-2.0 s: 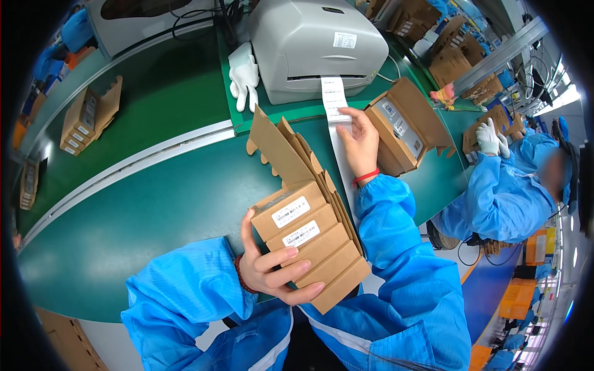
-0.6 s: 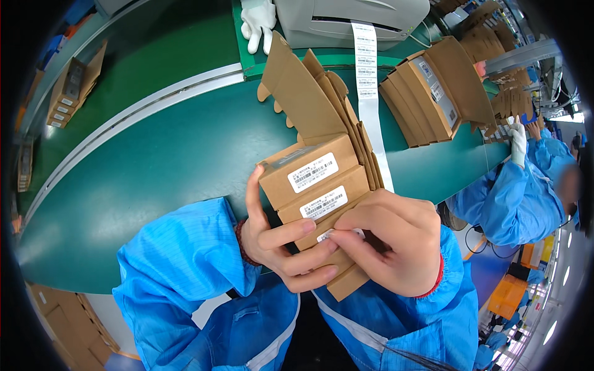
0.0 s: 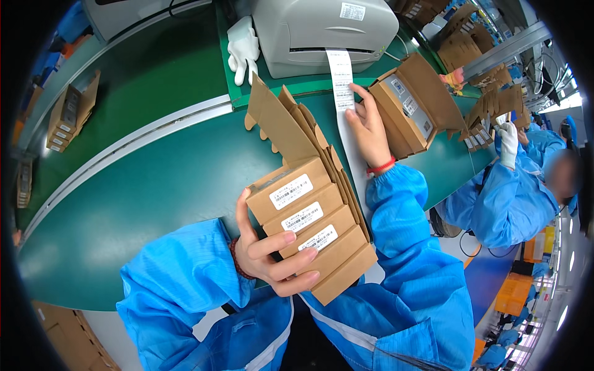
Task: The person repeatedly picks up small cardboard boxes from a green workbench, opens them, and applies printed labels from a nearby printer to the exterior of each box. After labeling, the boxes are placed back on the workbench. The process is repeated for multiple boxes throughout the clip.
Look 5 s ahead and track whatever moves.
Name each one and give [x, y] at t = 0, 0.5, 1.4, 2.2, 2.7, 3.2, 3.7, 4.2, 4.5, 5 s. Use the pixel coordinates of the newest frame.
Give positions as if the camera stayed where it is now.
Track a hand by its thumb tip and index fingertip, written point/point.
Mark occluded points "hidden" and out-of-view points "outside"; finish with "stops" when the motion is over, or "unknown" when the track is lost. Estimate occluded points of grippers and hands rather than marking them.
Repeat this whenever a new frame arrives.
stack of open cardboard boxes: [308, 213] [308, 208] [304, 208] [308, 210] [318, 208] [321, 205] [318, 211] [318, 210] [320, 210] [327, 213]
white barcode label: [318, 240] [319, 238] [319, 237] [322, 238] [325, 236] [331, 233] [330, 234] [333, 233] [333, 234] [355, 237]
white barcode label: [344, 108] [363, 112] [341, 259] [334, 262] [336, 258] [342, 258] [342, 257] [343, 257] [344, 259] [362, 270]
white barcode label: hidden hidden [348, 117] [348, 117] [347, 112] [382, 117] [359, 269] [360, 266] [360, 265] [357, 260]
left hand: [315, 253]/[314, 271] [316, 281]/[314, 270] [312, 279]/[314, 272] [324, 267]/[324, 276] [323, 284]/[327, 272] [332, 263]/[333, 271] [332, 263]/[332, 273] [335, 264]/[332, 272] [326, 273]/[331, 273] [322, 271]/[327, 269]
right hand: [344, 114]/[347, 90] [368, 114]/[371, 105] [343, 264]/[350, 256] [360, 225]/[368, 199] [354, 109]/[354, 99] [395, 136]/[400, 124] [370, 271]/[378, 262] [371, 256]/[386, 236] [366, 255]/[378, 237] [392, 287]/[399, 276]

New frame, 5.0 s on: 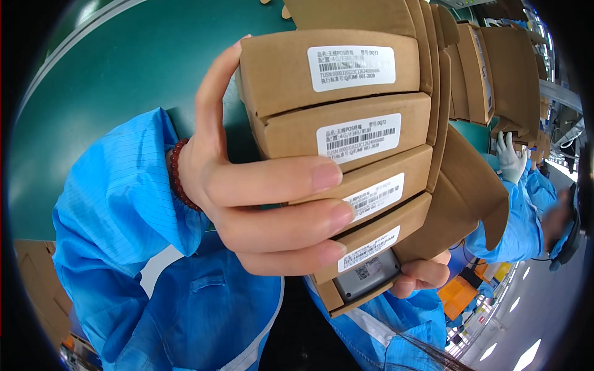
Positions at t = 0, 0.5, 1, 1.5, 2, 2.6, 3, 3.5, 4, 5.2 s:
stack of open cardboard boxes: [348, 148] [366, 131] [368, 124] [347, 113] [295, 29] hidden hidden hidden hidden hidden
stack of open cardboard boxes: [483, 74] [483, 74] [483, 74] [483, 74] [483, 74] [483, 74] [483, 74] [442, 56] [457, 60] [289, 95]
white barcode label: [373, 198] [372, 187] [377, 190] [374, 187] [365, 127] hidden hidden hidden hidden hidden
white barcode label: [368, 249] [378, 258] [378, 231] [377, 202] [374, 173] hidden hidden hidden hidden hidden
white barcode label: [410, 271] [420, 269] [408, 254] [398, 240] [388, 228] hidden hidden hidden hidden hidden
left hand: [313, 240]/[332, 251] [306, 248]/[334, 288] [321, 236]/[357, 260] [314, 229]/[348, 233] [319, 185]/[352, 192] unknown
right hand: [392, 279]/[404, 265] [430, 253]/[410, 192] [426, 254]/[404, 233] [398, 263]/[416, 236] outside outside unknown

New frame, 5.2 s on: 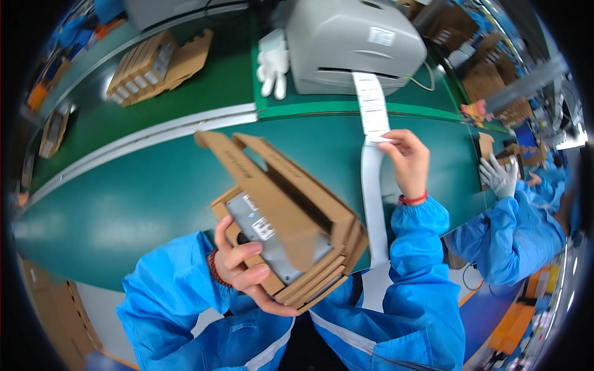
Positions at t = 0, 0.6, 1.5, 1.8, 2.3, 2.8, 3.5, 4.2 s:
stack of open cardboard boxes: [288, 232] [297, 222] [298, 227] [291, 229] [285, 233] [290, 229] [304, 220] [297, 225]
white barcode label: [379, 140] [424, 172] [275, 230] [283, 230] [276, 227] [282, 222] [299, 216] [287, 218]
white barcode label: hidden hidden hidden hidden [358, 147] [369, 139] [293, 248] [295, 247]
left hand: [290, 303]/[293, 311] [296, 296]/[295, 312] [283, 278]/[263, 256] [279, 283]/[260, 267] [258, 268]/[244, 228] [266, 266]/[246, 220] [283, 265]/[273, 256] [270, 261]/[251, 215]
right hand: [382, 143]/[385, 137] [433, 178]/[435, 175] [297, 227]/[297, 218] [353, 189]/[368, 164] [364, 149]/[368, 122] [379, 142]/[381, 137] [309, 242]/[316, 234] [389, 161]/[403, 145]

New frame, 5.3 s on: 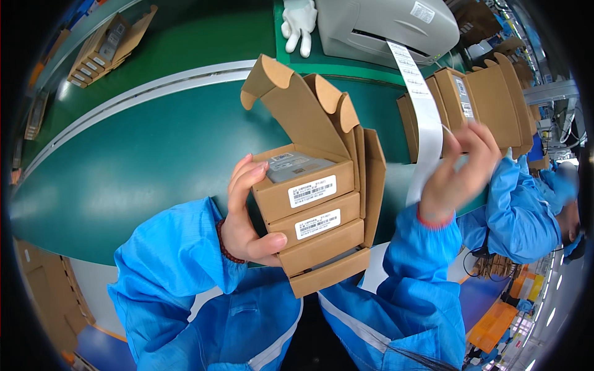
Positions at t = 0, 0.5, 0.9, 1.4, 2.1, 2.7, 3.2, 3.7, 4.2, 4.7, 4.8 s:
stack of open cardboard boxes: [316, 195] [314, 201] [313, 205] [313, 209] [318, 203] [328, 196] [337, 198] [338, 191] [330, 181] [339, 183] [345, 196]
white barcode label: [312, 191] [310, 194] [309, 196] [308, 199] [312, 195] [323, 189] [335, 182] [330, 171] [323, 163] [357, 181] [368, 191]
white barcode label: [317, 224] [316, 227] [314, 230] [312, 233] [316, 229] [327, 225] [339, 220] [334, 209] [328, 206] [365, 231] [375, 243]
white barcode label: [449, 133] [321, 267] [321, 264] [324, 261] [328, 259] [335, 255] [347, 252] [345, 242] [337, 237] [360, 250] [371, 267]
white barcode label: hidden hidden hidden [403, 109] [414, 89] [412, 245] [352, 287] [354, 271] [348, 269] [353, 268] [354, 268]
right hand: [456, 135]/[460, 134] [338, 268]/[352, 259] [339, 265]/[351, 255] [427, 127]/[434, 115] [415, 96]/[418, 91] [420, 209]/[427, 208] [363, 287]/[377, 276] [379, 250]/[405, 235] [374, 235]/[385, 223] [383, 301]/[396, 291] [382, 306]/[394, 293]

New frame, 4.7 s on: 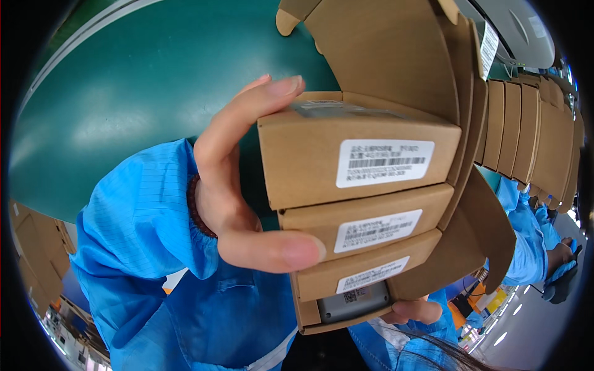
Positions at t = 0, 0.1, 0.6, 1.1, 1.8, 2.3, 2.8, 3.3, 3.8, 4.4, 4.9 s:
stack of open cardboard boxes: [371, 176] [366, 180] [385, 188] hidden hidden hidden hidden hidden hidden hidden hidden
stack of open cardboard boxes: [524, 134] [524, 134] [524, 134] [524, 134] [524, 134] [538, 135] [559, 174] [452, 144] [432, 156] [428, 151] [458, 150]
white barcode label: [372, 275] [374, 278] [370, 272] outside hidden hidden hidden hidden hidden hidden hidden
white barcode label: [357, 296] [359, 297] [367, 302] outside hidden hidden hidden hidden hidden hidden hidden
right hand: [376, 315]/[391, 306] [373, 319]/[389, 307] [442, 240]/[483, 124] unknown

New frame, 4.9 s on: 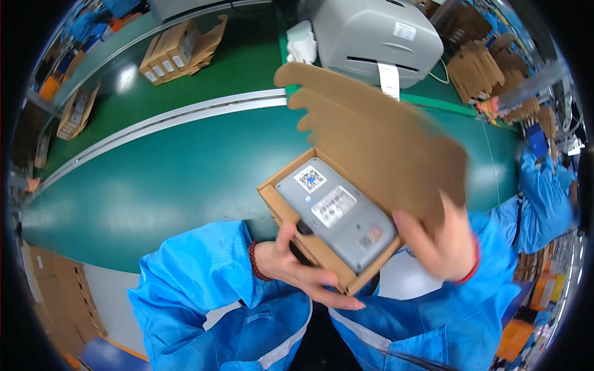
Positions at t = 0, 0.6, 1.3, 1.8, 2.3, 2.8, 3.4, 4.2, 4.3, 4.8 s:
stack of open cardboard boxes: [348, 195] [340, 202] [351, 200] [356, 194] [360, 190] [358, 189] [352, 189] [354, 187] stops
white barcode label: hidden [401, 110] [413, 101] [349, 163] [349, 157] [351, 169] [342, 165] [343, 164] [344, 164] [350, 162]
white barcode label: hidden hidden hidden hidden hidden hidden [401, 99] [389, 147] [357, 171] [349, 166]
left hand: [345, 282]/[362, 300] [345, 246]/[353, 249] [353, 240]/[359, 246] [354, 241]/[364, 240] [358, 238]/[367, 234] [354, 231]/[361, 228] [354, 229]/[360, 228] [345, 228]/[354, 227] [342, 230]/[352, 227] [349, 228]/[358, 222]
right hand: [404, 212]/[398, 188] [419, 110]/[423, 93] [421, 102]/[424, 100] [370, 164]/[373, 150] [369, 155]/[369, 146] [385, 135]/[396, 120] [411, 106]/[413, 88] [409, 147]/[407, 144] [378, 165]/[379, 156] [369, 160]/[370, 150]

